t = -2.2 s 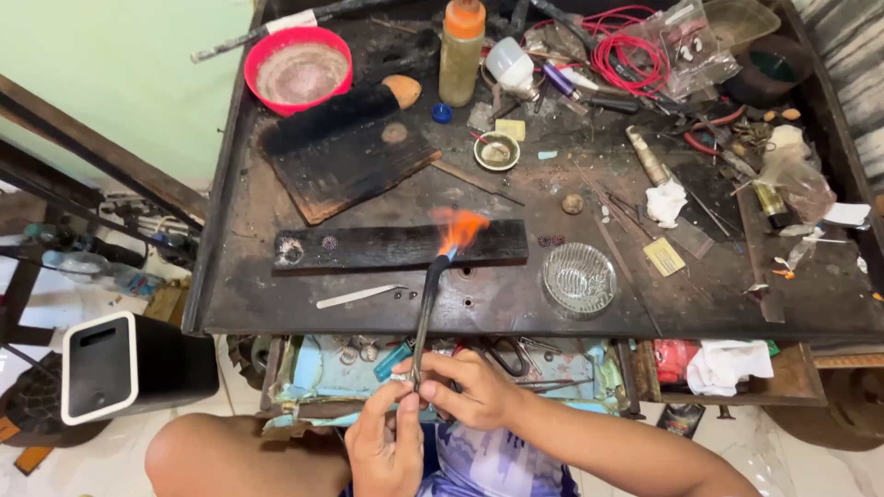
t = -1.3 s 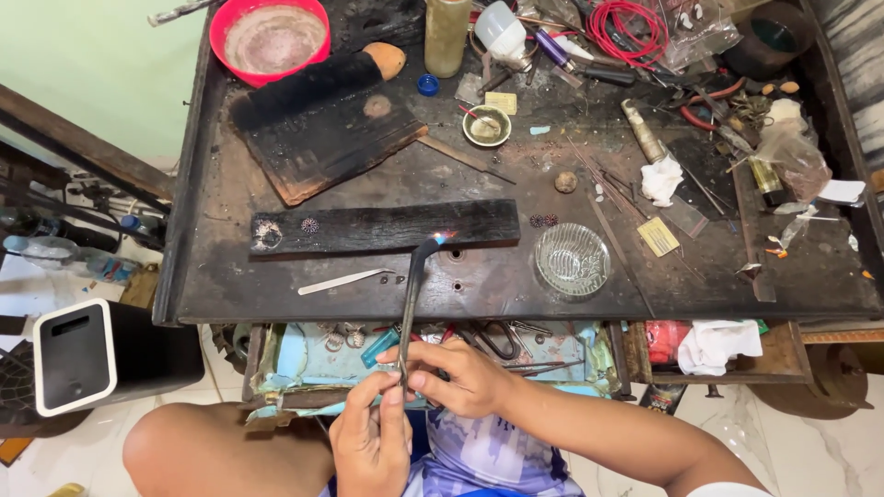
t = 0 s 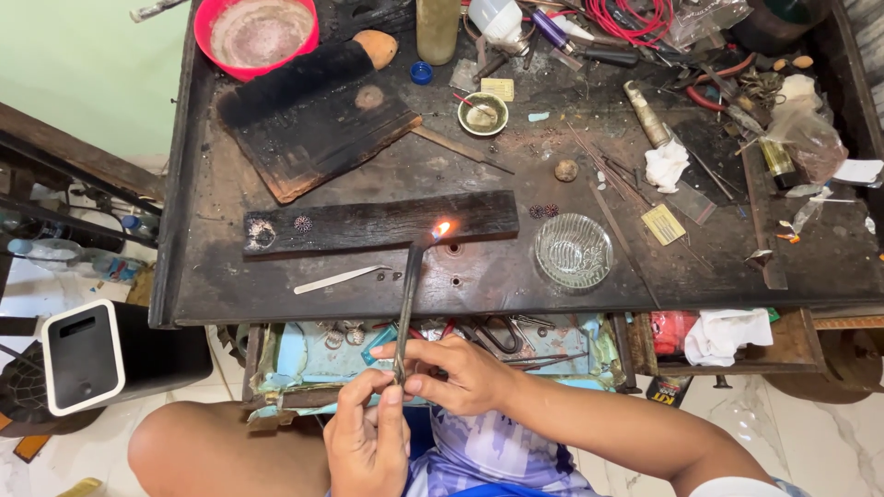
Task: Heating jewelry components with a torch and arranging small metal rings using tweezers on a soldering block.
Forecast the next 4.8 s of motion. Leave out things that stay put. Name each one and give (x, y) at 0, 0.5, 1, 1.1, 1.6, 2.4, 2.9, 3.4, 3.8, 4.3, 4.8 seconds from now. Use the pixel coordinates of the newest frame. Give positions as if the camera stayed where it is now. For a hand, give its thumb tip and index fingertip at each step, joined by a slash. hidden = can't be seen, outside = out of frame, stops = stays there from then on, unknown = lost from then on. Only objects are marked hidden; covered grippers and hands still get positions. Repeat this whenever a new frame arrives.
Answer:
right hand: (407, 384)/(378, 352) (406, 384)/(379, 350) (407, 384)/(378, 348) (407, 385)/(379, 347) (409, 386)/(378, 348) (406, 403)/(378, 347) stops

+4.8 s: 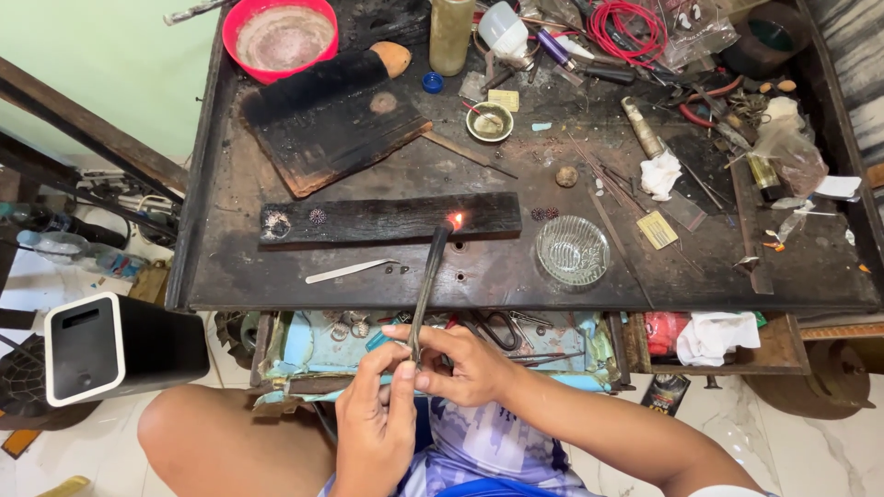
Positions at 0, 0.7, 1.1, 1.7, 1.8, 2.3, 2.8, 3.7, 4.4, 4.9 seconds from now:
gas soldering torch: (421, 301) (420, 302) (420, 301) (419, 302) (419, 302) (414, 297) (143, 380) hidden hidden hidden
metal tweezers: (348, 271) (348, 271) (348, 271) (348, 271) (348, 271) (348, 271) (348, 271) (348, 271) (352, 269) (311, 242)
left hand: (407, 370)/(410, 354) (407, 370)/(408, 352) (405, 371)/(408, 353) (403, 374)/(406, 358) (404, 373)/(405, 355) (400, 364)/(402, 351) (76, 376)/(70, 355) (165, 210)/(176, 199) (345, 278)/(335, 271) (290, 255)/(294, 262)
right hand: (413, 380)/(389, 330) (412, 381)/(390, 329) (411, 381)/(387, 331) (410, 385)/(390, 341) (411, 383)/(388, 333) (409, 382)/(385, 326) (397, 382)/(378, 340) (389, 372)/(378, 361) (374, 380)/(375, 375) (364, 378)/(368, 372)

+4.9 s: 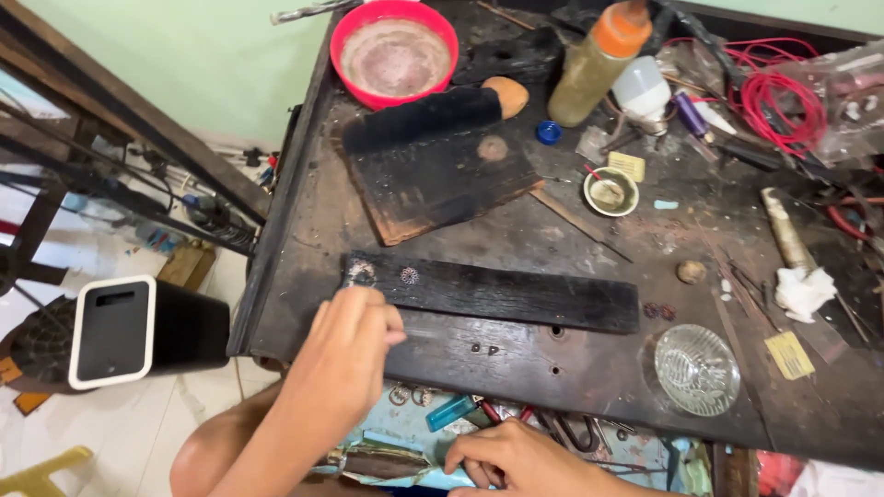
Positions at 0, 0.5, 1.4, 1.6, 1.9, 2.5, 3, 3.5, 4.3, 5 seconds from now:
metal tweezers: (401, 307) (360, 270) (367, 283) (405, 298) (448, 311) (456, 318) (436, 299) (438, 291) (445, 294) (445, 294)
small round beaded metal ornament: (409, 276) (409, 276) (412, 278) (450, 287) (484, 295) (487, 301) stops
left hand: (385, 329)/(388, 339) (346, 276)/(356, 267) (351, 285)/(360, 283) (393, 300)/(398, 294) (440, 312)/(441, 306) (434, 322)/(450, 315) (424, 302)/(432, 291) (428, 294)/(440, 284) (421, 288)/(443, 292) (423, 288)/(445, 291)

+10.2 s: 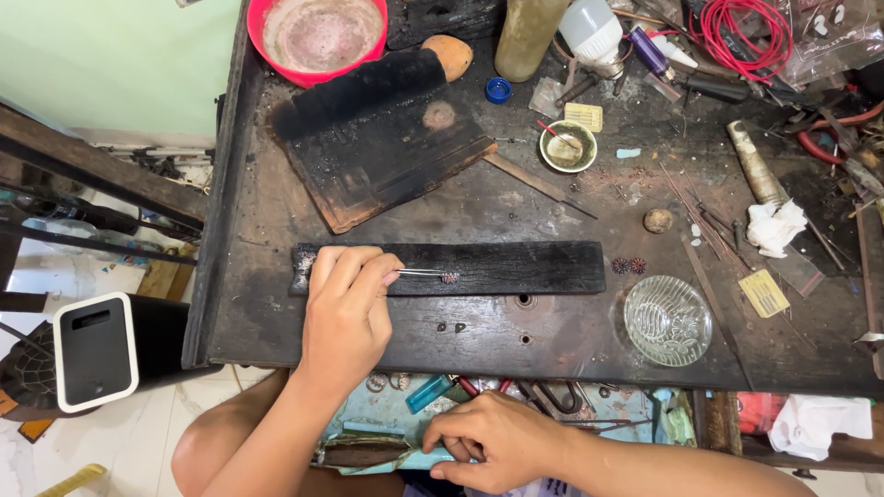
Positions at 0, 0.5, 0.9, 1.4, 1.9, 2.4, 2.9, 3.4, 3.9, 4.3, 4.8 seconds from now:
metal tweezers: (402, 272) (402, 271) (402, 271) (402, 272) (399, 272) (398, 273) (400, 273) (401, 273) (400, 273) (399, 273) (382, 272)
left hand: (377, 269)/(397, 267) (378, 270)/(397, 267) (377, 270)/(396, 266) (378, 270)/(396, 268) (375, 271)/(394, 270) (374, 271)/(392, 270) (372, 272)/(394, 274) (374, 273)/(396, 273) (376, 271)/(394, 270) (375, 272)/(392, 268) (372, 301)/(390, 291)

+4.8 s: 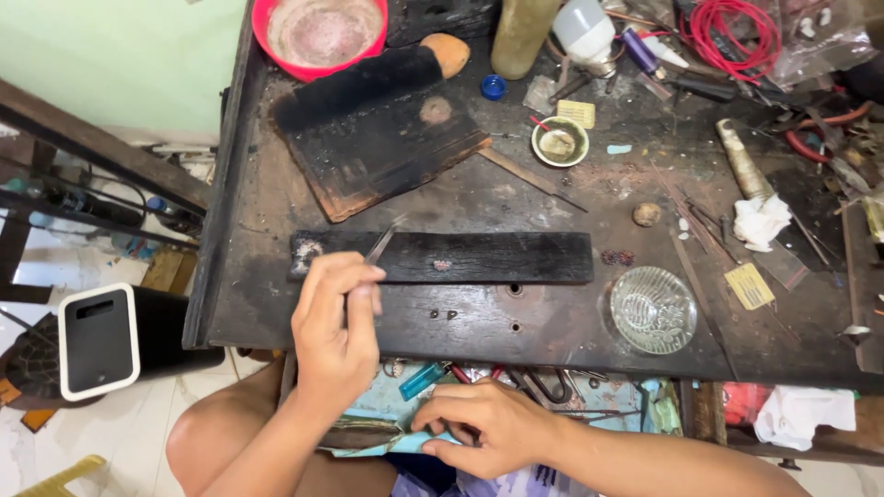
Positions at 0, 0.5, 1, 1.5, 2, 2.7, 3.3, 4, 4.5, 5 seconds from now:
metal tweezers: (373, 255) (474, 331) (487, 309) (491, 305) (491, 304) (482, 309) (379, 339) stops
left hand: (362, 283)/(380, 273) (490, 358)/(475, 338) (487, 318)/(483, 317) (488, 314)/(488, 311) (490, 312)/(489, 308) (479, 318)/(479, 317) (382, 336)/(387, 338) stops
right hand: (425, 445)/(418, 427) (514, 378)/(511, 304) (490, 365)/(503, 307) (488, 360)/(503, 304) (488, 359)/(502, 304) (480, 371)/(494, 310) (437, 430)/(424, 357) (437, 424)/(420, 358) (435, 427)/(417, 363) (434, 427)/(414, 365)

